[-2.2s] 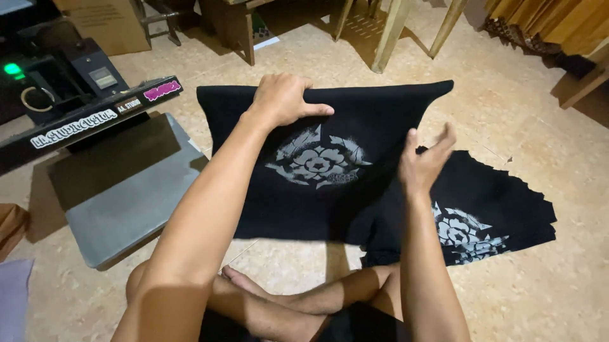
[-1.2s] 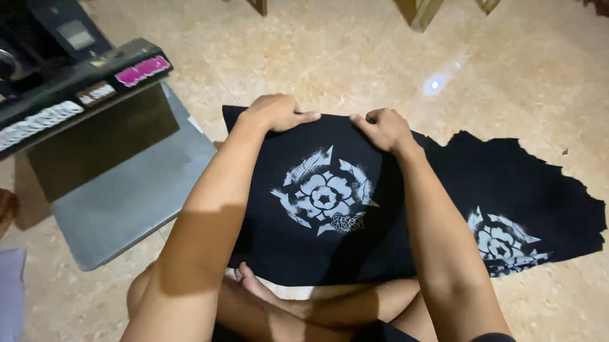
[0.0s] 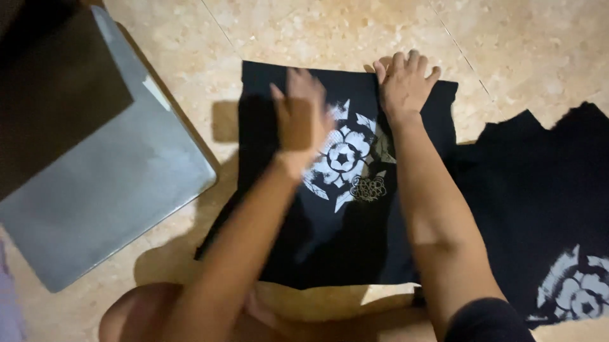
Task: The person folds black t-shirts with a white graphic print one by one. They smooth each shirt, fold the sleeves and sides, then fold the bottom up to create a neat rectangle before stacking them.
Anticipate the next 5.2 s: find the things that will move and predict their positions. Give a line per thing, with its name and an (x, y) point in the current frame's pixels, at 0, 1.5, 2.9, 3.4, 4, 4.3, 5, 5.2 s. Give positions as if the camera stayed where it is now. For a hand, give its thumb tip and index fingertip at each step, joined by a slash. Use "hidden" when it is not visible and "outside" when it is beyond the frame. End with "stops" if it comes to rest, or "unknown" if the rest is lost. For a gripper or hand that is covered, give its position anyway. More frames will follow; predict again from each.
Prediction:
black shirt panel with white flower print: (341, 171) (338, 154) (332, 169) (328, 175) (332, 165) stops
left hand: (337, 123)/(315, 86) (332, 213)/(347, 201) (334, 266)/(330, 250) (332, 247)/(331, 238) (264, 198)/(235, 197) (268, 199)/(233, 197) (265, 205)/(231, 200) (264, 209)/(229, 200)
right hand: (380, 66)/(399, 65) (369, 211)/(363, 188) (355, 243)/(354, 218) (337, 262)/(337, 236) (415, 210)/(416, 209) (417, 205)/(418, 207) (433, 219)/(436, 217) (438, 214)/(445, 215)

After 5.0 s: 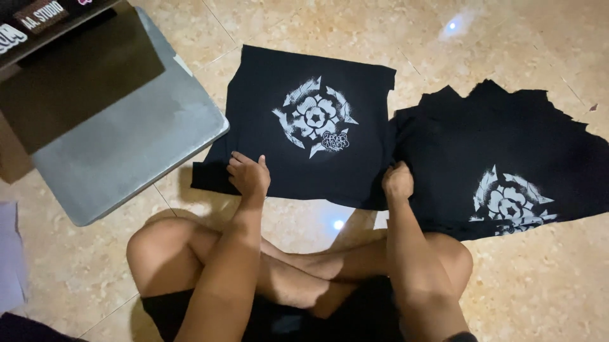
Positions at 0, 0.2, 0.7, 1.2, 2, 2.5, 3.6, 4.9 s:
left hand: (263, 156)/(234, 154) (263, 158)/(233, 151) (314, 195)/(313, 172) (308, 197)/(314, 188) (310, 178)/(312, 173) (307, 183)/(312, 171) (241, 147)/(236, 169) (306, 161)/(303, 136)
right hand: (394, 170)/(397, 170) (399, 170)/(404, 172) (323, 177)/(343, 159) (320, 204)/(325, 180) (311, 206)/(317, 197) (303, 191)/(308, 186) (374, 157)/(380, 174) (330, 163)/(341, 141)

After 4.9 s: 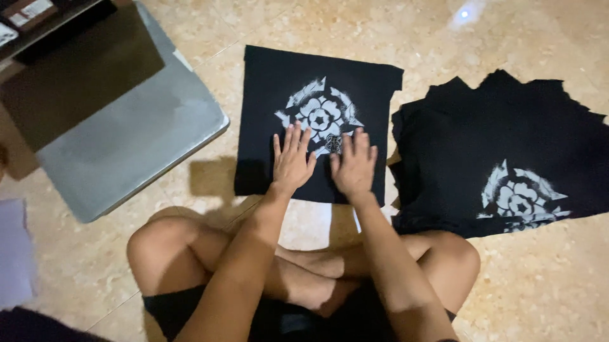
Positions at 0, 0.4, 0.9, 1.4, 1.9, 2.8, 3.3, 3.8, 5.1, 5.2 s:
left hand: (311, 155)/(307, 129) (311, 163)/(304, 140) (316, 160)/(312, 136) (303, 160)/(294, 136) (308, 138)/(295, 114) (314, 148)/(312, 126) (318, 149)/(310, 124) (318, 182)/(320, 171) (302, 76)/(312, 78) (316, 80)/(319, 77)
right hand: (335, 156)/(346, 134) (340, 163)/(359, 146) (321, 163)/(337, 142) (326, 163)/(343, 141) (350, 139)/(368, 123) (336, 144)/(351, 124) (347, 142)/(350, 130) (385, 210)/(389, 204) (373, 158)/(376, 99) (364, 159)/(367, 96)

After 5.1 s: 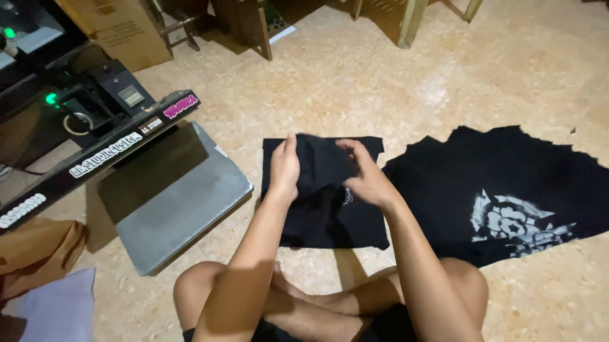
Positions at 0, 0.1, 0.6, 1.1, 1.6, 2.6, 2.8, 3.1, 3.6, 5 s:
plain black shirt panel: (320, 166) (320, 166) (350, 185) (328, 191) (303, 201) (308, 172) (313, 180) (316, 213) (344, 206) (351, 201)
left hand: (290, 135)/(299, 139) (298, 136)/(303, 137) (349, 189)/(339, 173) (303, 140)/(308, 134) (309, 165)/(308, 157) (289, 180)/(274, 185) (312, 188)/(308, 178) (361, 245)/(364, 229) (352, 253)/(353, 226) (371, 235)/(365, 227)
right hand: (345, 179)/(337, 142) (338, 181)/(330, 140) (358, 133)/(358, 125) (390, 121)/(399, 100) (333, 143)/(317, 136) (416, 79)/(405, 66) (383, 106)/(392, 99) (332, 205)/(347, 192) (369, 154)/(370, 159) (361, 126)/(370, 127)

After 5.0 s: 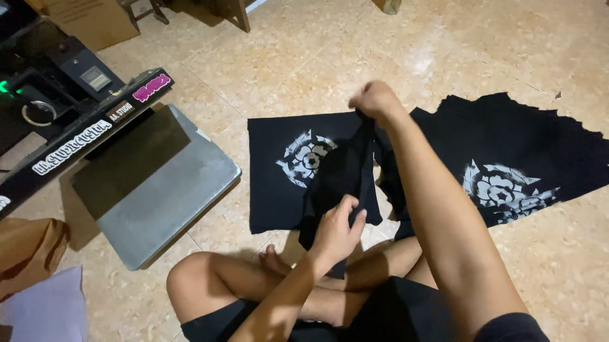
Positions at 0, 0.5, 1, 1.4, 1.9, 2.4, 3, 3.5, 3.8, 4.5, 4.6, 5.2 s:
plain black shirt panel: (343, 181) (334, 175) (351, 145) (440, 150) (345, 174) (318, 167) (321, 168) (327, 172) (326, 164) (317, 163) stops
left hand: (365, 215)/(358, 207) (348, 222)/(340, 220) (402, 208)/(393, 197) (489, 207)/(468, 207) (320, 189)/(317, 185) (252, 223)/(251, 221) (301, 163)/(293, 151) (332, 115)/(334, 107) (327, 85)/(320, 81) (271, 161)/(261, 162) (268, 160)/(261, 161) (265, 141)/(260, 142)
right hand: (349, 102)/(358, 102) (367, 80)/(359, 75) (415, 41)/(402, 36) (536, 20)/(516, 7) (338, 62)/(333, 62) (261, 113)/(259, 110) (375, 122)/(376, 122) (349, 120)/(352, 122) (359, 114)/(363, 117) (312, 184)/(312, 177) (295, 224)/(292, 214) (271, 221)/(275, 226)

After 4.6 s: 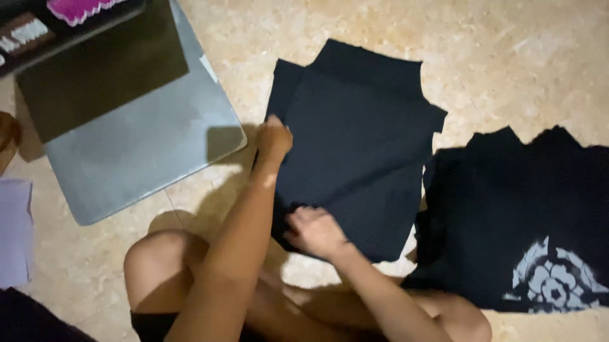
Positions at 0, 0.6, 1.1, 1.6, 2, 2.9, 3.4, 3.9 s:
left hand: (286, 126)/(276, 123) (290, 102)/(283, 99) (290, 114)/(278, 107) (283, 116)/(280, 114) (279, 84)/(276, 81) (306, 49)/(302, 44) (308, 37)/(297, 19) (269, 104)/(269, 103)
right hand: (293, 230)/(292, 216) (265, 215)/(268, 221) (294, 241)/(300, 231) (289, 246)/(287, 246) (263, 232)/(263, 232) (297, 218)/(304, 188) stops

